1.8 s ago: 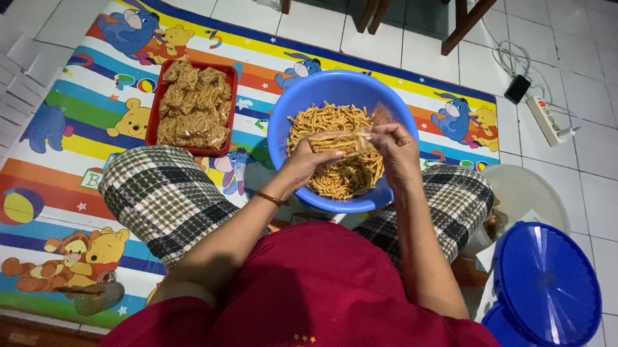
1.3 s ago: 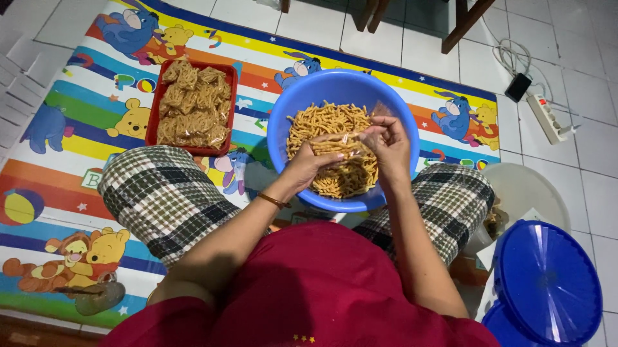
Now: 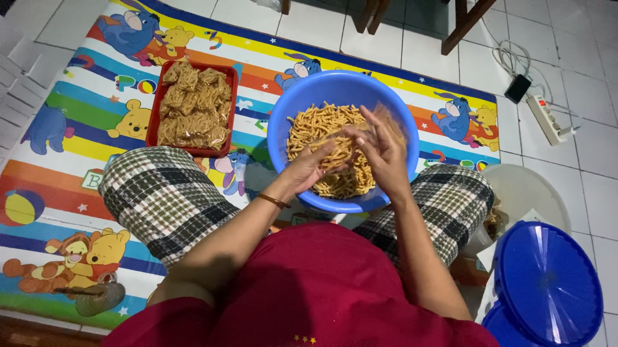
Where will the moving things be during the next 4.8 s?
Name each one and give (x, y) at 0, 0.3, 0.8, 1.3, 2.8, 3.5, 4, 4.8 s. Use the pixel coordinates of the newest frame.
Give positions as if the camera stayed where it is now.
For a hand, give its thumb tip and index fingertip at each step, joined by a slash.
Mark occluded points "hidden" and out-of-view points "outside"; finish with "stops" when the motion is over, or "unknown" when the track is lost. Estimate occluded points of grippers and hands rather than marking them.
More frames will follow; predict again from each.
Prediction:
small clear plastic bag of snack sticks: (338, 150) (336, 144) (342, 141) (342, 142) (326, 130) (340, 145) (339, 146) (320, 119)
left hand: (335, 145)/(340, 137) (316, 125)/(353, 160) (335, 150)/(337, 128) (335, 150)/(335, 133) (309, 115)/(319, 117) (340, 154)/(338, 137) (338, 150)/(337, 138) (316, 124)/(312, 117)
right hand: (360, 139)/(364, 106) (366, 145)/(368, 110) (364, 150)/(376, 118) (367, 144)/(377, 114) (357, 179)/(358, 171) (363, 138)/(368, 132) (349, 136)/(359, 132) (341, 177)/(341, 170)

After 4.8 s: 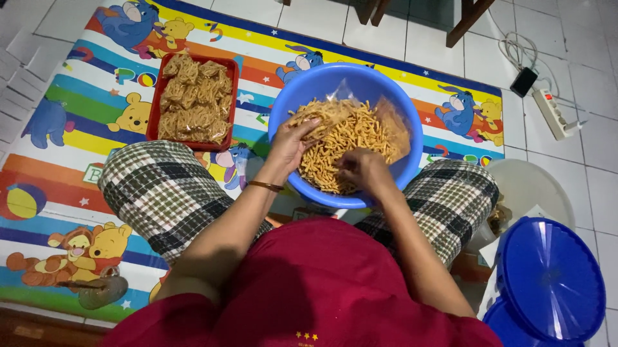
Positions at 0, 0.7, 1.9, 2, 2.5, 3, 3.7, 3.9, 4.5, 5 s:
small clear plastic bag of snack sticks: (321, 116) (333, 129) (346, 147) (346, 148) (338, 149) (340, 167) (325, 131) (330, 130) (348, 141) (345, 154)
left hand: (317, 121)/(312, 113) (305, 113)/(325, 121) (344, 161)/(344, 136) (345, 163)/(345, 137) (317, 121)/(345, 134) (343, 173)/(346, 157) (331, 130)/(331, 128) (330, 135)/(333, 128) (348, 163)/(349, 145) (351, 172)/(353, 155)
right hand: (341, 174)/(342, 167) (404, 119)/(408, 118) (370, 136)/(372, 129) (367, 138)/(370, 131) (361, 143)/(354, 142) (351, 157)/(348, 158) (370, 166)/(365, 155) (369, 162)/(366, 154) (391, 115)/(397, 109) (358, 139)/(363, 134)

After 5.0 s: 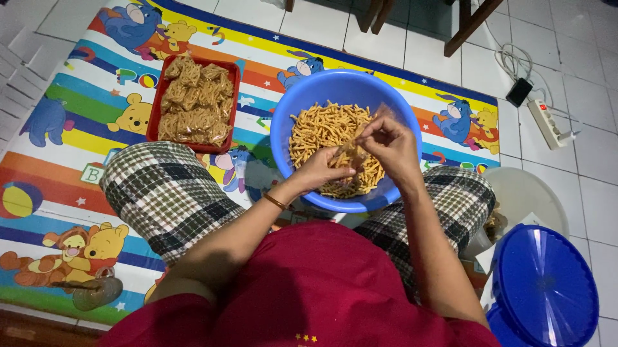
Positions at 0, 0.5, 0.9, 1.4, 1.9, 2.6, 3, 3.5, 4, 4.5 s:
small clear plastic bag of snack sticks: (346, 156) (345, 161) (342, 160) (321, 133) (319, 128) (326, 127) (330, 132) (346, 153) (348, 160) (344, 167)
left hand: (351, 174)/(354, 157) (349, 173)/(352, 155) (348, 172)/(351, 151) (323, 127)/(322, 118) (324, 130)/(322, 121) (334, 140)/(328, 124) (333, 146)/(329, 127) (346, 165)/(345, 143) (347, 173)/(351, 156) (348, 174)/(352, 161)
right hand: (359, 141)/(364, 136) (356, 144)/(350, 135) (354, 154)/(352, 147) (369, 150)/(371, 148) (360, 157)/(365, 150) (365, 150)/(365, 148) (377, 145)/(377, 141) (372, 124)/(365, 121) (364, 135)/(361, 132) (354, 147)/(352, 144)

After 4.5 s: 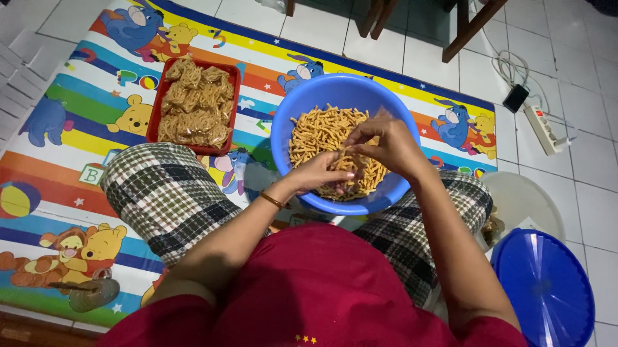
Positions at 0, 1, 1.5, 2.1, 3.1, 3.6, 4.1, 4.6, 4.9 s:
small clear plastic bag of snack sticks: (344, 168) (344, 170) (340, 175) (327, 149) (309, 131) (329, 150) (332, 163) stops
left hand: (348, 175)/(352, 162) (347, 180)/(353, 160) (340, 176)/(342, 160) (337, 149)/(338, 142) (321, 129)/(316, 119) (318, 117)/(342, 142) (332, 138)/(350, 147) (341, 176)/(347, 158) (343, 179)/(344, 163)
right hand: (354, 148)/(352, 145) (347, 157)/(347, 162) (343, 156)/(342, 162) (362, 163)/(363, 159) (350, 155)/(354, 148) (383, 115)/(386, 106) (360, 140)/(357, 139) (355, 150)/(351, 141) (356, 151)/(354, 145)

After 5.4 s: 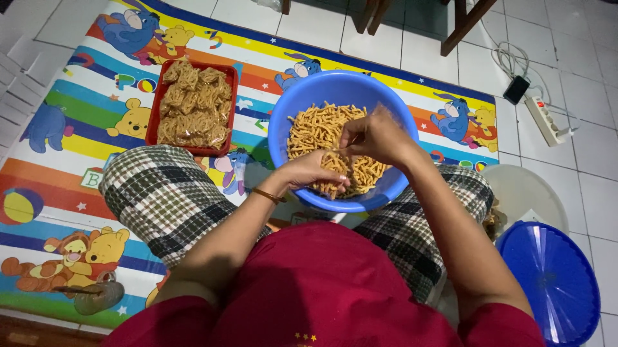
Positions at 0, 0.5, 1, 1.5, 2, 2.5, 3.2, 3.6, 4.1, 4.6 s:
small clear plastic bag of snack sticks: (333, 170) (333, 172) (327, 206) (329, 212) (330, 208) (331, 197) (330, 205) (333, 209) stops
left hand: (341, 176)/(345, 162) (344, 171)/(347, 160) (341, 207)/(343, 191) (339, 205)/(344, 197) (338, 195)/(346, 186) (334, 179)/(345, 175) (332, 183)/(332, 160) (342, 191)/(347, 172) (335, 190)/(342, 174) (337, 192)/(346, 176)
right hand: (348, 152)/(344, 149) (338, 144)/(349, 156) (332, 188)/(331, 193) (328, 196)/(328, 203) (331, 182)/(323, 180) (350, 172)/(351, 138) (339, 168)/(344, 165) (349, 164)/(360, 164) (354, 178)/(359, 173) (351, 173)/(358, 174)

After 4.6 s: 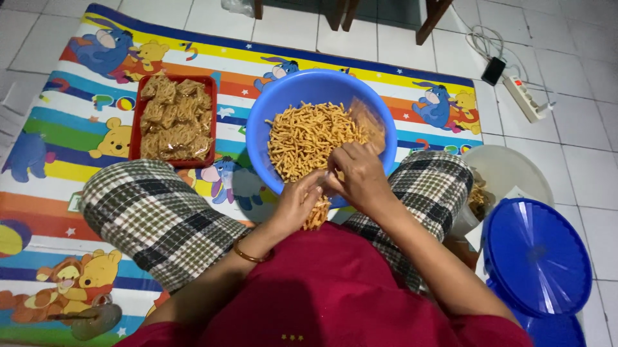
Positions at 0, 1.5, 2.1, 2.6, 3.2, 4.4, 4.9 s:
left hand: (318, 189)/(326, 172) (310, 188)/(309, 190) (309, 187)/(308, 194) (308, 189)/(307, 194) (309, 188)/(310, 192) (317, 191)/(315, 196) (312, 193)/(315, 192)
right hand: (328, 168)/(335, 168) (454, 197)/(480, 173) (445, 193)/(469, 168) (424, 150)/(427, 150) (439, 208)/(439, 206) (326, 194)/(323, 185) (326, 199)/(324, 192)

